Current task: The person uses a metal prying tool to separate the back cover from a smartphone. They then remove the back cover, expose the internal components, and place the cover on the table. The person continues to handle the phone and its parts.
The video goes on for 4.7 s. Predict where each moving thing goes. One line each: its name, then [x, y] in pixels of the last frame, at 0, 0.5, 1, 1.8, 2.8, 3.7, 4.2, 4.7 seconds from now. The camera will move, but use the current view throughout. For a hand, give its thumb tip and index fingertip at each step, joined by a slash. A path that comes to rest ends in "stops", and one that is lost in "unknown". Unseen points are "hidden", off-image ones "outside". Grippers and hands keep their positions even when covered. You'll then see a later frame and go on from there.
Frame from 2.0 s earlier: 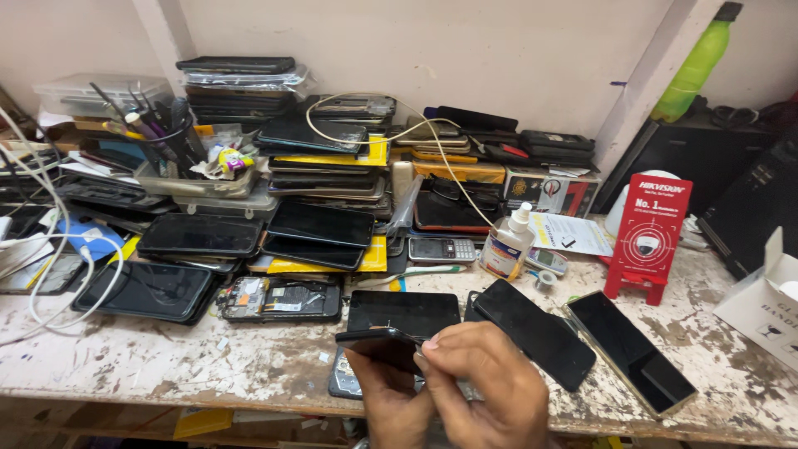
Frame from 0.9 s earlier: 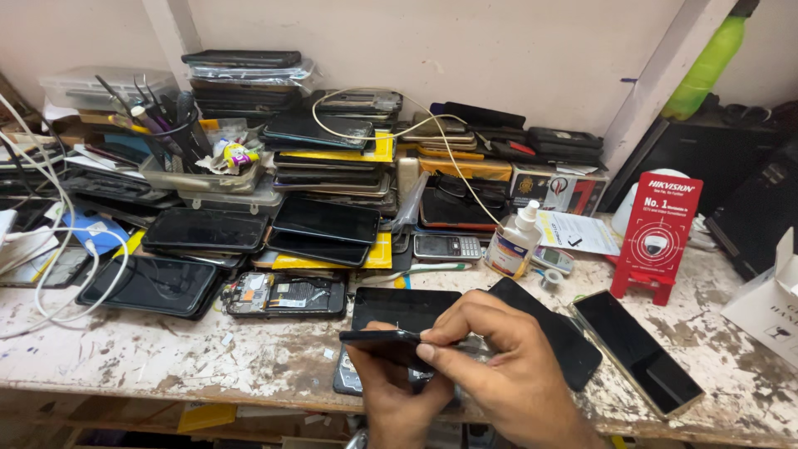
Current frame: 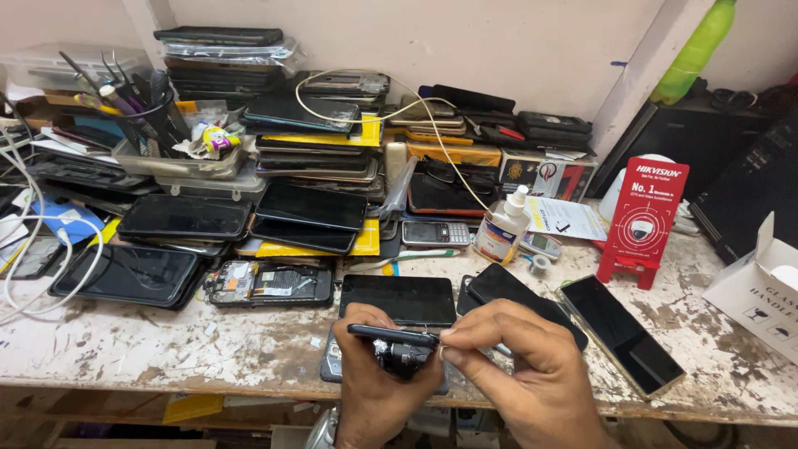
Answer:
smartphone body with circuit board: [395, 345] [399, 340] [407, 340] [369, 317] [343, 340] [366, 332] [380, 330] [381, 330]
black back cover with dotted silver panel: hidden hidden hidden hidden [343, 340] [370, 332] hidden hidden
phone display panel with silver back: [398, 353] [400, 348] [406, 348] [366, 319] hidden hidden [376, 332] [376, 332]
flat metal prying tool: hidden hidden hidden hidden [523, 322] [489, 319] stops
left hand: [441, 356]/[381, 325] [443, 353]/[382, 320] [443, 352]/[387, 326] [392, 335]/[346, 262] [295, 332]/[374, 257] [356, 323]/[364, 276] [383, 324]/[360, 293] [386, 328]/[355, 294]
right hand: [449, 356]/[450, 345] [451, 349]/[452, 334] [448, 340]/[446, 334] [474, 339]/[478, 323] [465, 347]/[461, 329] [461, 380]/[450, 354] [447, 393]/[438, 352] [445, 384]/[441, 352]

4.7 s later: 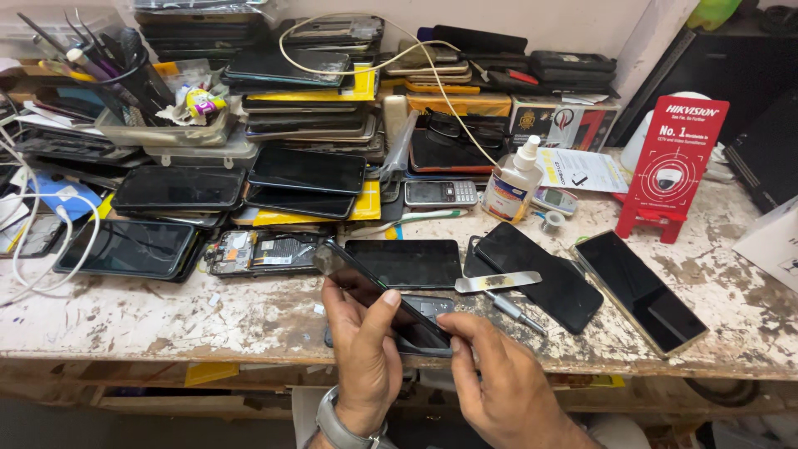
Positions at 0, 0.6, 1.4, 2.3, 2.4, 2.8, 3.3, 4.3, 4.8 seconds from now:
smartphone body with circuit board: [387, 296] [388, 290] [391, 289] [383, 291] [384, 292] [378, 296] [364, 298] [369, 294] [370, 295]
black back cover with dotted silver panel: hidden hidden hidden [389, 290] [389, 290] [387, 292] [374, 290] stops
left hand: [392, 294]/[360, 260] [422, 307]/[368, 253] [425, 313]/[377, 254] [405, 308]/[366, 228] [405, 310]/[366, 229] [396, 310]/[365, 228] [372, 323]/[363, 227] [291, 286]/[374, 235] [290, 290]/[378, 237]
right hand: [454, 347]/[449, 316] [458, 345]/[460, 323] [448, 335]/[443, 293] [437, 342]/[426, 308] [436, 341]/[423, 309] [436, 339]/[427, 308] [408, 359]/[420, 302] [391, 369]/[433, 315] [388, 372]/[433, 325]

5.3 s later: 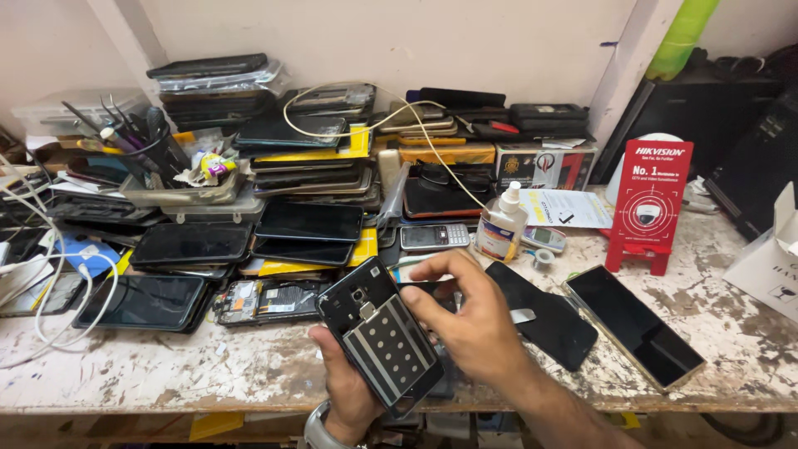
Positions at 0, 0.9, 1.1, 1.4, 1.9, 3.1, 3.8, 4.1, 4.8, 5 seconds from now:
smartphone body with circuit board: [380, 337] [385, 344] [385, 345] [383, 343] [383, 340] [325, 338] [336, 355] [388, 391] [415, 382] [419, 378]
black back cover with dotted silver panel: [380, 337] [386, 344] [385, 345] [386, 340] [389, 335] [419, 301] [426, 352] [408, 350] stops
white phone battery with yellow edges: hidden hidden hidden hidden hidden [335, 346] [349, 368] [397, 404] [422, 398] [425, 394]
left hand: [312, 329]/[390, 297] [319, 333]/[401, 310] [320, 331]/[405, 311] [324, 332]/[402, 310] [325, 321]/[391, 309] [250, 342]/[327, 293] [254, 356]/[362, 313] [314, 375]/[411, 349] [350, 360]/[444, 348] [354, 357]/[446, 346]
right hand: [410, 296]/[416, 281] [395, 298]/[404, 293] [396, 297]/[407, 293] [390, 305]/[404, 294] [388, 296]/[401, 284] [420, 339]/[411, 280] [424, 385]/[409, 345] [427, 367]/[429, 351] [441, 355]/[437, 338] [440, 347]/[438, 330]

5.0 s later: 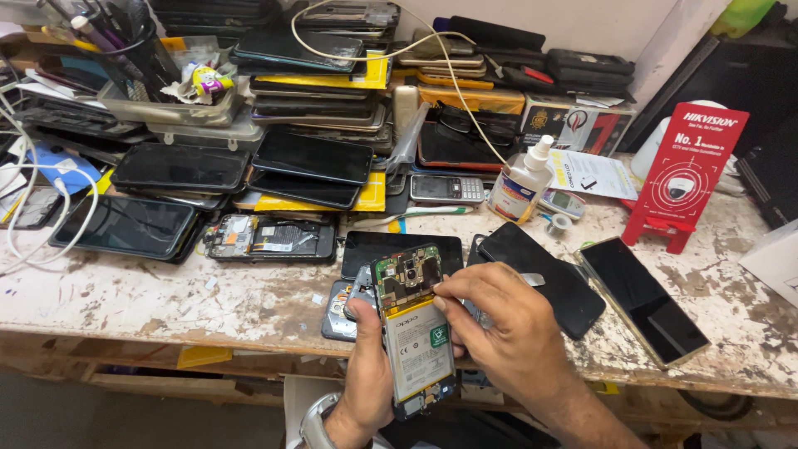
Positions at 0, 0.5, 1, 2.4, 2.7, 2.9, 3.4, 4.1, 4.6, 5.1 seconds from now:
smartphone body with circuit board: [414, 332] [390, 314] [389, 319] [428, 380] [427, 374] [425, 384] [427, 388] [435, 395] [431, 418] [392, 448]
white phone battery with yellow edges: [419, 348] [399, 327] [400, 332] hidden hidden hidden hidden hidden hidden outside
left hand: [350, 305]/[444, 303] [328, 287]/[411, 259] [330, 297]/[408, 266] [433, 357]/[470, 348] [448, 377]/[449, 319] [447, 383]/[453, 329] [440, 395]/[455, 332] [459, 418]/[455, 342] [441, 430]/[466, 378] [384, 392]/[450, 388]
right hand: [443, 304]/[442, 288] [427, 335]/[435, 306] [423, 322]/[430, 302] [439, 406]/[458, 372] [429, 432]/[443, 390] [418, 427]/[419, 411] [432, 431]/[429, 425] outside/[436, 447] outside outside

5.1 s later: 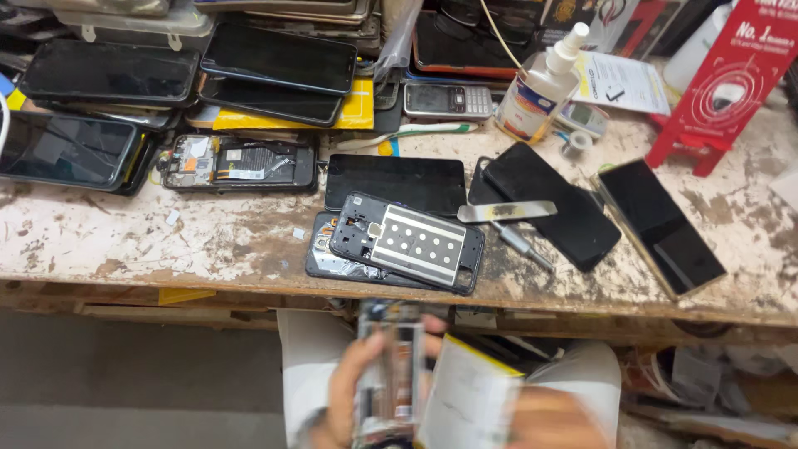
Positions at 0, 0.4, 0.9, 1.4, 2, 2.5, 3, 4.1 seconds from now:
smartphone body with circuit board: [389, 380] [399, 387] [370, 337] [349, 319] [341, 301] [349, 261] [428, 299] [438, 302]
white phone battery with yellow edges: [469, 399] [531, 388] [543, 276] [439, 213] [420, 234] [455, 235] stops
left hand: [380, 330]/[447, 321] [368, 355]/[450, 327] [313, 281]/[411, 254] [288, 263]/[380, 230] [267, 256]/[361, 199] [253, 267]/[318, 169] [315, 270]/[429, 272] [391, 253]/[463, 251]
right hand: [483, 427]/[489, 436] [589, 367]/[573, 373] [566, 266]/[589, 258] [465, 213]/[477, 208] [437, 275]/[433, 264] [428, 330]/[404, 301] [494, 224]/[471, 218] [434, 284]/[441, 267]

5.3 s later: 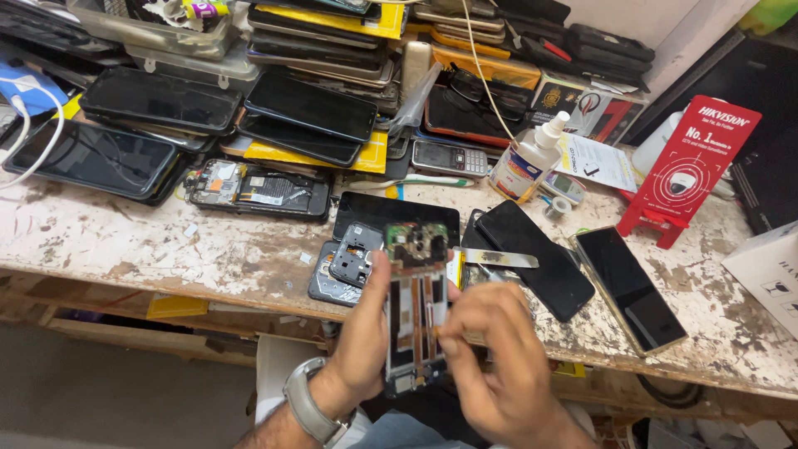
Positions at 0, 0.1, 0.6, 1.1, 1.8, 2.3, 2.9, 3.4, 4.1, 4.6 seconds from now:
smartphone body with circuit board: [416, 307] [409, 301] [401, 270] [403, 268] [439, 266] [444, 267] [442, 269] [461, 248] [475, 231] [512, 210]
phone display panel with silver back: hidden hidden hidden hidden [435, 267] [441, 268] [435, 271] [400, 276] [338, 288] [245, 278]
left hand: [376, 247]/[452, 279] [361, 248]/[438, 251] [348, 235]/[432, 233] [346, 235]/[419, 211] [447, 282]/[439, 223] [452, 309]/[427, 212] [447, 313]/[437, 219] [423, 294]/[443, 272] [295, 244]/[358, 223] [215, 260]/[233, 246]
right hand: [446, 334]/[452, 330] [449, 357]/[460, 353] [395, 378]/[418, 314] [404, 370]/[412, 312] [469, 350]/[457, 299] [476, 352]/[460, 303] [473, 352]/[451, 310] [523, 309]/[491, 280] [523, 282]/[498, 263] [551, 264]/[528, 246]

